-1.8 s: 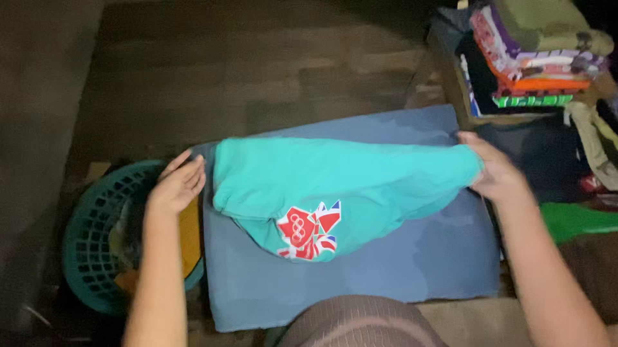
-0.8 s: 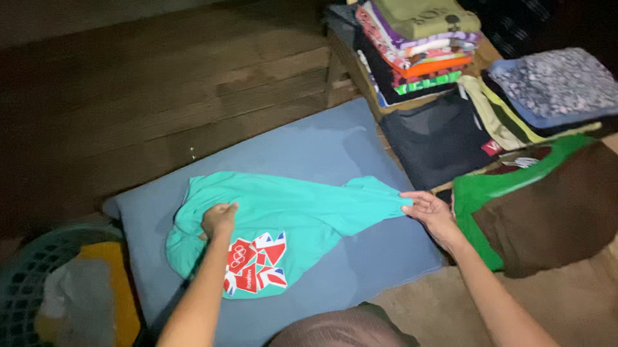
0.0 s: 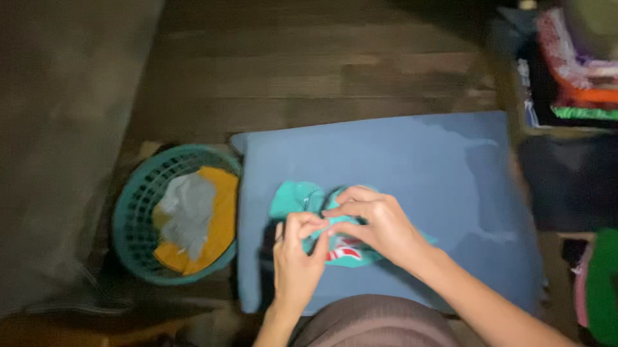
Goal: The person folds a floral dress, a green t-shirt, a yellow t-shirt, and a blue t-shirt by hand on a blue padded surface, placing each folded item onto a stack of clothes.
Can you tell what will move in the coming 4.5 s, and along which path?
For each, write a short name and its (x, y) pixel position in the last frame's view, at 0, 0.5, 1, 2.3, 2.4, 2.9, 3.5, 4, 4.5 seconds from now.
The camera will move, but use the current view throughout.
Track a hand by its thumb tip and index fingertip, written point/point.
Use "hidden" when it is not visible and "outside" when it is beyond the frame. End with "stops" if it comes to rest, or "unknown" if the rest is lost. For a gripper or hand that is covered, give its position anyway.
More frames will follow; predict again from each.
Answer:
turquoise green t-shirt with Olympic logo: (328, 224) (319, 231) (318, 121) (340, 134) (325, 149) (348, 224) (321, 56) (367, 204) (371, 195)
left hand: (327, 230)/(313, 218) (262, 232)/(257, 207) (157, 109)/(150, 103) (153, 106)/(149, 98) (158, 153)/(156, 141) (249, 297)/(246, 294) (138, 5)/outside (248, 273)/(256, 267) (268, 186)/(264, 180)
right hand: (339, 226)/(333, 210) (351, 216)/(346, 207) (462, 190)/(466, 183) outside outside (481, 281)/(478, 270) outside (501, 281)/(502, 275) (487, 219)/(506, 213)

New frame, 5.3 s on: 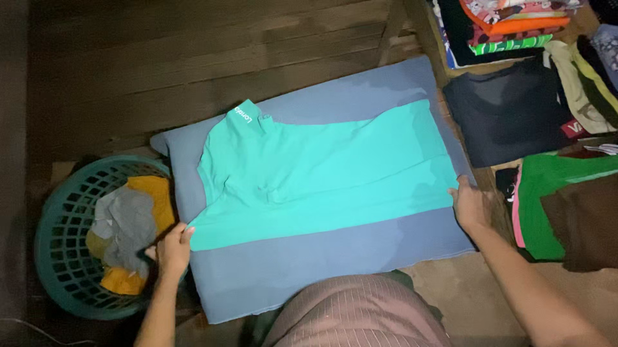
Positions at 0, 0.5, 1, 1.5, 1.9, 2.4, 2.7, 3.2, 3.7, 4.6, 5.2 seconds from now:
turquoise green t-shirt with Olympic logo: (323, 178) (331, 180) (323, 184) (337, 179) (335, 179) (338, 174) (331, 179) (319, 190) (327, 188) (325, 198) (293, 200)
left hand: (195, 229)/(190, 233) (259, 236)/(251, 208) (247, 198)/(227, 190) (247, 205)/(239, 189) (240, 219)/(239, 208) (238, 225)/(243, 206) (244, 207)/(234, 187) (215, 169)/(200, 168) (228, 143)/(222, 140) (264, 200)/(247, 173) (272, 186)/(288, 179)
right hand: (449, 190)/(460, 183) (393, 206)/(404, 174) (397, 154)/(400, 138) (280, 210)/(281, 196) (291, 207)/(281, 205) (301, 220)/(289, 204) (349, 217)/(340, 187) (415, 126)/(418, 106) (426, 117)/(422, 111) (427, 168)/(448, 159) (350, 176)/(365, 160)

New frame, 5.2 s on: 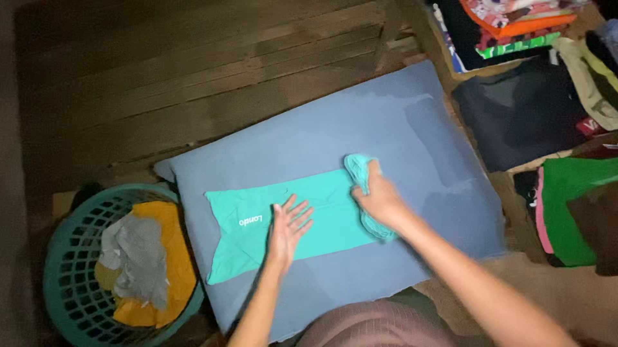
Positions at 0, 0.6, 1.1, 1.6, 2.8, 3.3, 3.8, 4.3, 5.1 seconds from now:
turquoise green t-shirt with Olympic logo: (299, 217) (297, 212) (309, 201) (300, 203) (227, 229) (233, 218) (228, 222) (228, 243) (574, 95)
left hand: (278, 205)/(293, 194) (319, 229)/(296, 198) (338, 199)/(327, 169) (348, 207)/(335, 176) (231, 216)/(215, 192) (247, 216)/(232, 188) (250, 255)/(231, 228) (269, 254)/(251, 239) (483, 91)/(508, 103)
right hand: (358, 188)/(372, 169) (338, 192)/(338, 166) (358, 204)/(367, 173) (360, 211)/(382, 183) (263, 215)/(268, 183) (264, 226)/(266, 192) (273, 228)/(284, 194) (260, 253)/(256, 240) (558, 101)/(569, 70)

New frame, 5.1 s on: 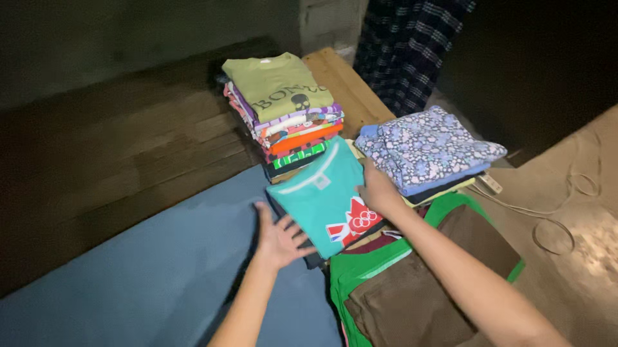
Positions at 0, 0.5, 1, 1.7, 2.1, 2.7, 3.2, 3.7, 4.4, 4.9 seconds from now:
turquoise green t-shirt with Olympic logo: (328, 200) (329, 205) hidden hidden hidden hidden (317, 246) (317, 246) hidden hidden
left hand: (273, 199)/(306, 202) (328, 222)/(315, 210) outside/(142, 340) outside outside outside outside outside outside outside
right hand: (354, 191)/(356, 165) (359, 187)/(352, 156) (145, 324)/(121, 299) outside/(42, 343) outside outside outside outside outside outside

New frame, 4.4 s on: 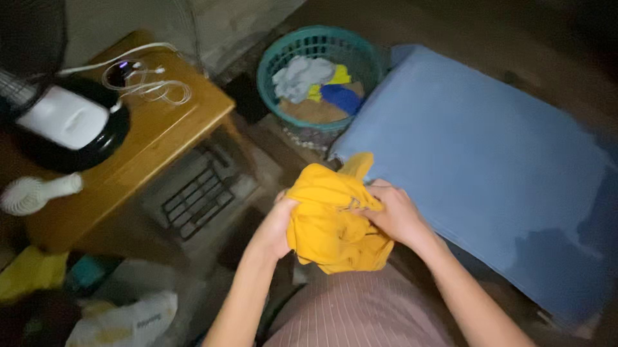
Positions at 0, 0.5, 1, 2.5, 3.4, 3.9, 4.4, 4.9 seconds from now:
yellow t-shirt: (335, 217) (319, 236) (323, 226) (322, 218) (334, 198) (274, 201) (326, 222) (294, 233)
left hand: (317, 201)/(324, 190) (278, 236)/(286, 219) (294, 230)/(300, 207) (286, 213)/(280, 205) (320, 205)/(280, 171) (162, 195)/(171, 196) (296, 209)/(268, 181) (267, 205)/(273, 169)
right hand: (355, 214)/(352, 191) (340, 197)/(334, 186) (334, 198)/(324, 194) (350, 187)/(329, 188) (337, 127)/(296, 161) (354, 147)/(335, 154) (309, 202)/(286, 189) (318, 206)/(306, 195)

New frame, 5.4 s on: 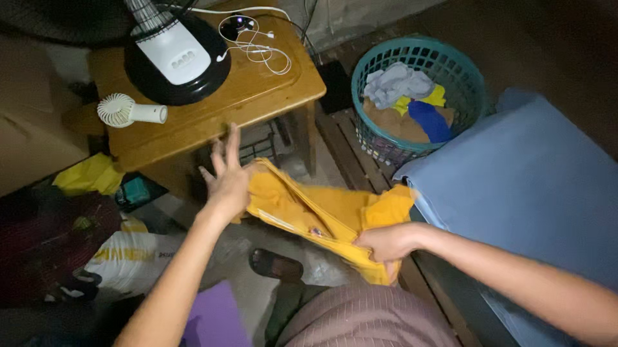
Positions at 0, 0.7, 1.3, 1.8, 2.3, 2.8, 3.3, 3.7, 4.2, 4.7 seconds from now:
yellow t-shirt: (323, 217) (336, 235) (322, 180) (376, 143) (518, 210) (468, 207) (486, 224) (486, 214) (457, 201) (449, 206)
left hand: (238, 196)/(262, 166) (248, 187)/(270, 171) (252, 134)/(284, 78) (275, 77)/(271, 15) (420, 112)/(423, 120) (403, 198)/(399, 193) (411, 137)/(407, 125) (399, 147)/(397, 128) (357, 131)/(355, 129) (356, 142)/(353, 138)
right hand: (377, 228)/(360, 217) (383, 224)/(368, 219) (329, 244)/(344, 190) (540, 211)/(552, 198) outside outside outside (549, 339)/(548, 343) (554, 291)/(546, 286) (527, 283)/(542, 291)

